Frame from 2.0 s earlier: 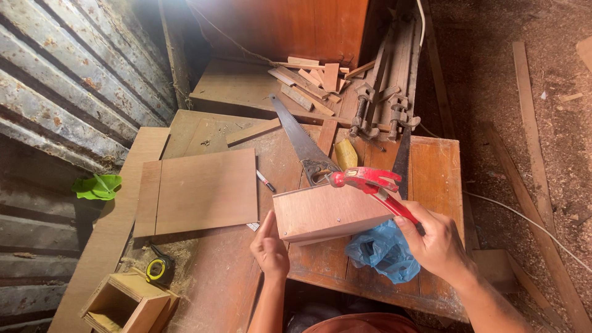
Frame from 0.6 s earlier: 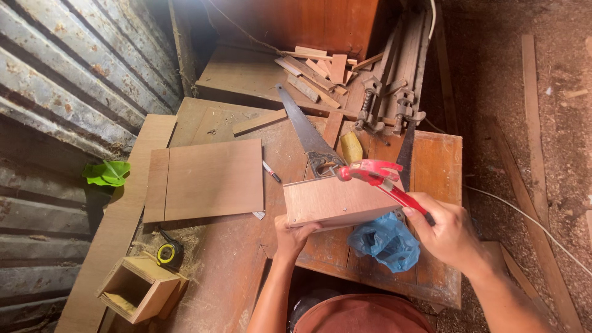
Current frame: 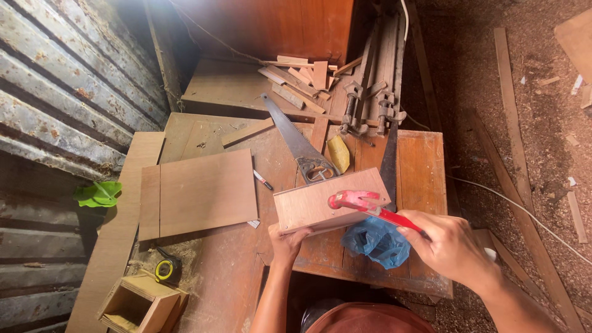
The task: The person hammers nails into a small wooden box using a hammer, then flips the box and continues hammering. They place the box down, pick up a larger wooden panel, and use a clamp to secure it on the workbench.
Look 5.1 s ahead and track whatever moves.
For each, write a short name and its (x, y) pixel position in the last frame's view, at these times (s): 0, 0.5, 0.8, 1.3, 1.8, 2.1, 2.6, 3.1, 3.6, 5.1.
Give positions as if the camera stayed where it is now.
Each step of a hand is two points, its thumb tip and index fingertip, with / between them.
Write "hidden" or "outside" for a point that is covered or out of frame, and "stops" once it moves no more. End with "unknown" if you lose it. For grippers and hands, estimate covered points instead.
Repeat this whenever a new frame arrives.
red claw hammer: (377, 211) (378, 211) (374, 212) (381, 206) (378, 207) (365, 217) (369, 215) (401, 198) (393, 201) (364, 188)
left hand: (311, 227)/(306, 224) (309, 225)/(304, 222) (309, 225)/(304, 222) (310, 225)/(305, 222) (310, 226)/(304, 221) (311, 225)/(304, 221) (310, 226)/(306, 222) (311, 226)/(307, 224) (312, 229)/(309, 225) (313, 227)/(293, 207)
right hand: (399, 228)/(396, 213) (402, 228)/(399, 213) (395, 227)/(392, 214) (406, 223)/(405, 208) (396, 230)/(389, 215) (391, 232)/(388, 220) (393, 232)/(392, 216) (422, 223)/(423, 210) (415, 224)/(417, 209) (378, 207)/(375, 188)

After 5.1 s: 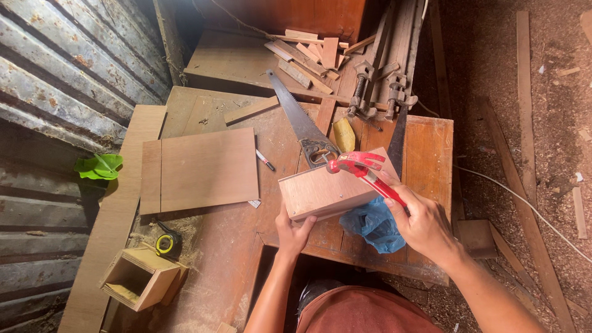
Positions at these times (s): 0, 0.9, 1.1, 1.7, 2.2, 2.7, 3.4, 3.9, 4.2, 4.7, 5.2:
red claw hammer: (372, 178) (406, 192) (375, 204) (388, 195) (396, 187) (417, 189) (377, 204) (376, 204) (420, 182) (421, 177) (426, 187)
left hand: (316, 214)/(297, 193) (316, 216)/(312, 213) (317, 217)/(315, 215) (316, 216)/(313, 214) (316, 215)/(312, 211) (317, 216)/(314, 213) (317, 214)/(313, 210) stops
right hand: (386, 199)/(383, 179) (431, 217)/(432, 205) (401, 220)/(402, 215) (411, 218)/(413, 212) (415, 209)/(422, 208) (431, 211)/(433, 202) (394, 219)/(393, 208) (398, 221)/(409, 221) (433, 212)/(430, 198) (432, 204)/(432, 199) (434, 211)/(434, 196)

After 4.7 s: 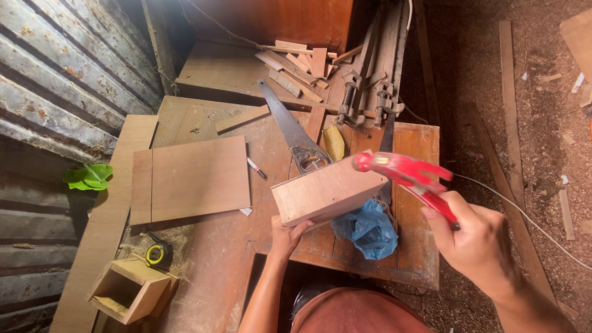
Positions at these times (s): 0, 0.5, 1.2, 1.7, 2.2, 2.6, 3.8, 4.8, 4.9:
red claw hammer: (413, 182) (418, 193) (374, 211) (375, 208) (389, 194) (374, 204) (393, 207) (372, 210) (377, 209)
right hand: (424, 209)/(424, 204) (426, 216)/(426, 201) (389, 229)/(398, 226) (390, 230)/(396, 227) (403, 220)/(410, 214) (389, 225)/(394, 220) (400, 229)/(405, 219) (391, 229)/(399, 223) (390, 229)/(400, 226)

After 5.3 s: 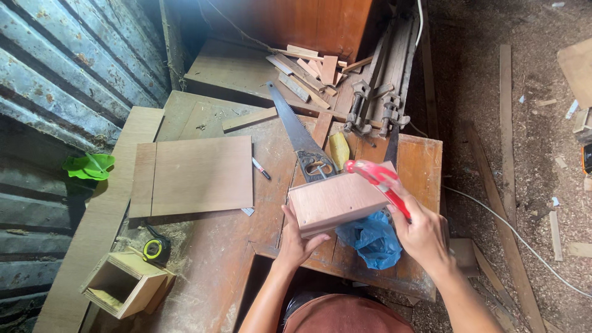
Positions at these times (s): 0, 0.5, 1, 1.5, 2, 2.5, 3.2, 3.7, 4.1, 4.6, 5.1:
red claw hammer: (382, 185) (384, 186) (382, 182) (380, 178) (387, 165) (390, 172) (391, 177) (390, 177) (388, 176) (372, 211) (405, 167)
closed flat plywood box: (342, 201) (347, 202) (346, 200) (344, 195) (336, 190) (338, 190) (338, 194) (338, 193) (335, 192) (336, 193) (320, 190)
left hand: (329, 236)/(283, 205) (323, 236)/(294, 207) (296, 237)/(290, 205) (272, 212)/(290, 193) (260, 200)/(264, 208) (286, 194)/(284, 200) (248, 196)/(261, 209) (256, 192)/(265, 213) (300, 210)/(297, 185) (302, 209)/(309, 211) (284, 197)/(289, 202)
right hand: (392, 208)/(397, 186) (396, 208)/(400, 188) (394, 204)/(395, 181) (390, 199)/(394, 180) (388, 187)/(393, 182) (391, 191)/(396, 183) (392, 198)/(399, 182) (390, 196)/(397, 180) (389, 194)/(395, 179) (387, 228)/(391, 220) (394, 187)/(392, 179)

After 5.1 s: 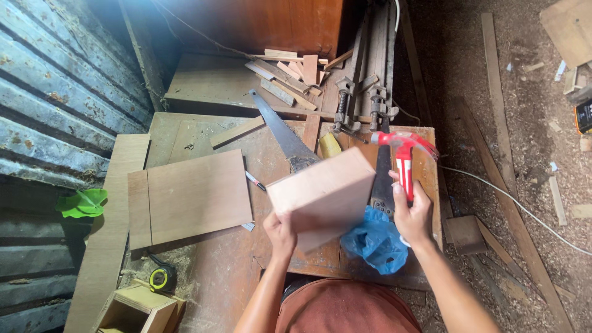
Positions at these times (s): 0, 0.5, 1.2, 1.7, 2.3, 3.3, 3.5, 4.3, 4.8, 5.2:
red claw hammer: (404, 165) (362, 182) (370, 194) (367, 196) (368, 197) (282, 210) (284, 216) (284, 219) (297, 206) (281, 195)
closed flat plywood box: (322, 197) (300, 205) (306, 214) (308, 213) (305, 223) (245, 267) (246, 272) (249, 269) (234, 275) (232, 272)
left hand: (287, 211)/(292, 214) (231, 220)/(243, 209) (242, 249)/(257, 238) (250, 247)/(263, 240) (245, 261)/(260, 251) outside/(225, 331) outside (233, 317)/(244, 327) (248, 243)/(229, 240) (229, 229)/(201, 227)
right hand: (396, 186)/(393, 178) (364, 202)/(367, 200) (361, 207)/(366, 211) (359, 211)/(364, 213) (358, 219)/(365, 217) (284, 231)/(288, 224) (288, 237)/(292, 229) (292, 232)/(294, 227) (300, 214)/(303, 209) (281, 211)/(281, 198)

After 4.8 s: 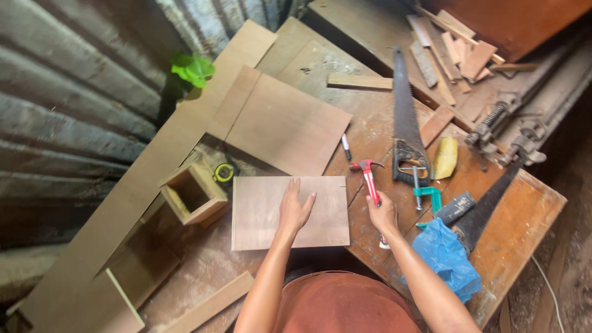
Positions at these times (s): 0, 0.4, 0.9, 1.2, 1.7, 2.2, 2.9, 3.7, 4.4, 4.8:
red claw hammer: (371, 187) (366, 169) (363, 171) (363, 171) (363, 171) (363, 171) hidden hidden hidden hidden
closed flat plywood box: (290, 213) (282, 207) stops
plywood panel with a marked line: (280, 124) (280, 124) (273, 113) (271, 111) (272, 102) (330, 129) (370, 168) (348, 182) (372, 181) (426, 218)
teal C-clamp: (429, 197) (429, 197) (429, 197) (429, 197) (429, 197) (429, 197) (423, 195) (415, 194) (480, 226) (486, 286)
left hand: (314, 193)/(296, 178) (296, 166)/(272, 148) (301, 169)/(286, 146) (301, 167)/(288, 143) (299, 166)/(291, 141) (306, 165)/(292, 131) (342, 177)/(346, 178) (322, 189)/(325, 191) (341, 185)/(342, 185) (390, 206)/(388, 207)
right hand: (368, 196)/(372, 193) (354, 182)/(363, 171) (314, 147)/(321, 151) (318, 143)/(322, 148) (325, 121)/(327, 125) (386, 157)/(387, 158) (387, 220)/(388, 222) (407, 202)/(430, 184) (470, 218)/(492, 216) (485, 274)/(489, 271)

